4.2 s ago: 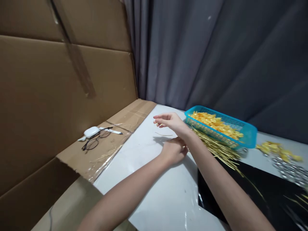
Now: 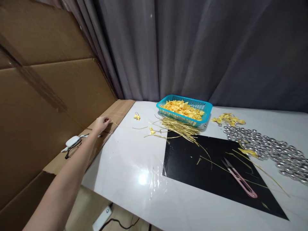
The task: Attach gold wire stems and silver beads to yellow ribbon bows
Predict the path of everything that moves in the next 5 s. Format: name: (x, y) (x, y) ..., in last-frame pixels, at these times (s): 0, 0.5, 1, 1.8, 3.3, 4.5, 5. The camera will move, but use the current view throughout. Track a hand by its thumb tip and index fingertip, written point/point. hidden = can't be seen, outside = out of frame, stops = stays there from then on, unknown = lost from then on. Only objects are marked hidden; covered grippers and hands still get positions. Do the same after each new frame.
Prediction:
thin gold wire: (206, 153) (206, 153) (206, 153) (214, 164) hidden (196, 156) (196, 161)
left hand: (111, 120)/(110, 122) (111, 122)/(110, 123) (118, 115)/(114, 110) (251, 192)/(229, 188) (161, 156)/(153, 159) (195, 110)/(192, 110) (200, 101)/(195, 105)

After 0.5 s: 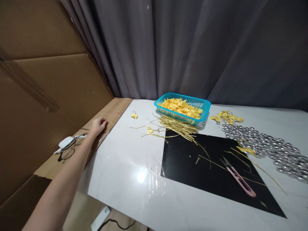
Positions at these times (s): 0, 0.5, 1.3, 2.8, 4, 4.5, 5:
yellow ribbon bow: hidden hidden hidden hidden hidden (194, 99) (208, 147)
thin gold wire: (205, 152) (205, 152) (213, 163) hidden (194, 155) (195, 159) (195, 164)
left hand: (108, 121)/(107, 122) (114, 114)/(110, 109) (255, 195)/(230, 190) (160, 156)/(152, 159) (194, 108)/(191, 108) (199, 98)/(195, 103) (211, 150)/(202, 152)

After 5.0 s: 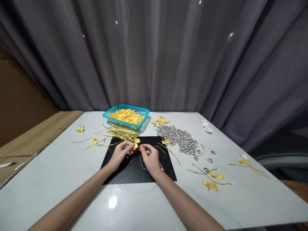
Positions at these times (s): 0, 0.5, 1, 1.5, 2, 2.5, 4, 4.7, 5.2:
yellow ribbon bow: (136, 143) (134, 151) (136, 150) (136, 156) (135, 154) (135, 151) stops
thin gold wire: (141, 162) (142, 164) (143, 166) (150, 187) (151, 185) hidden hidden hidden hidden
left hand: (136, 145)/(134, 149) (137, 147)/(136, 147) (132, 148)/(132, 150) (136, 152)/(133, 154) stops
right hand: (141, 145)/(139, 147) (138, 150)/(137, 155) (139, 148)/(139, 151) (137, 153)/(137, 157) (140, 152)/(137, 154) (137, 150)/(138, 151) (141, 150)/(139, 149) (141, 152)/(137, 150) (141, 153)/(137, 151)

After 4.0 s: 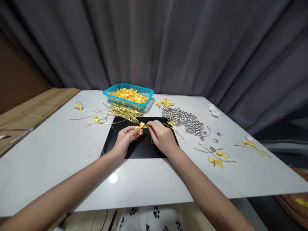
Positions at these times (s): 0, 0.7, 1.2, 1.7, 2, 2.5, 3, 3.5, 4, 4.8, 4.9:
right hand: (149, 127)/(145, 127) (148, 130)/(144, 129) (148, 131)/(144, 129) (148, 130)/(144, 129) (149, 130)/(144, 129) (148, 131)/(144, 130) (148, 130)/(144, 130) (148, 130)/(144, 130) (148, 132)/(144, 132) stops

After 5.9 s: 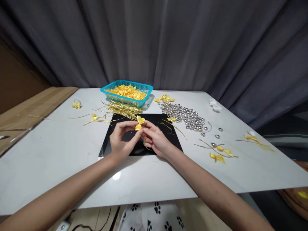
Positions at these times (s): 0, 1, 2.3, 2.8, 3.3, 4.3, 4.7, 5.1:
yellow ribbon bow: (140, 123) (139, 122) (140, 126) (144, 125) (144, 128) (147, 133) (144, 131) (142, 130)
thin gold wire: (148, 149) (147, 145) hidden (148, 144) (149, 145) (159, 126) (158, 128) (170, 133)
left hand: (139, 131)/(136, 126) (136, 128)/(138, 126) (141, 129)/(141, 129) (139, 129)/(141, 129) (139, 130)/(142, 129) (142, 135)/(141, 138) (140, 132)/(138, 137) (141, 133)/(139, 135)
right hand: (139, 127)/(139, 126) (144, 127)/(141, 129) (145, 131)/(142, 134) (145, 121)/(145, 125) (143, 125)/(143, 127) (204, 94)/(210, 96) (259, 93)/(236, 116) (203, 94)/(204, 98)

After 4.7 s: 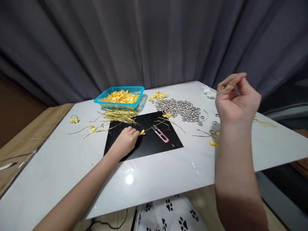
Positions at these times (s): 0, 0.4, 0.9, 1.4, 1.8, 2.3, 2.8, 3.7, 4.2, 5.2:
yellow ribbon bow: (142, 132) (139, 132) (137, 134) (137, 140) (137, 145) (135, 144) (135, 145) stops
thin gold wire: (153, 127) (165, 130) (159, 129) (145, 137) (145, 137) (146, 137) (146, 137) hidden hidden hidden
left hand: (138, 135)/(137, 139) (138, 135)/(137, 138) (139, 133)/(132, 134) (133, 132)/(134, 130) (137, 130)/(137, 129) (134, 127)/(134, 129) (136, 128)/(136, 130) (139, 131)/(140, 133) (139, 130)/(140, 133) (138, 130)/(138, 134)
right hand: (241, 73)/(223, 100) (189, 85)/(190, 90) (183, 89)/(183, 88) (160, 108)/(158, 110) (138, 129)/(135, 133) (163, 111)/(160, 111) (181, 111)/(178, 110) (138, 125)/(137, 130) stops

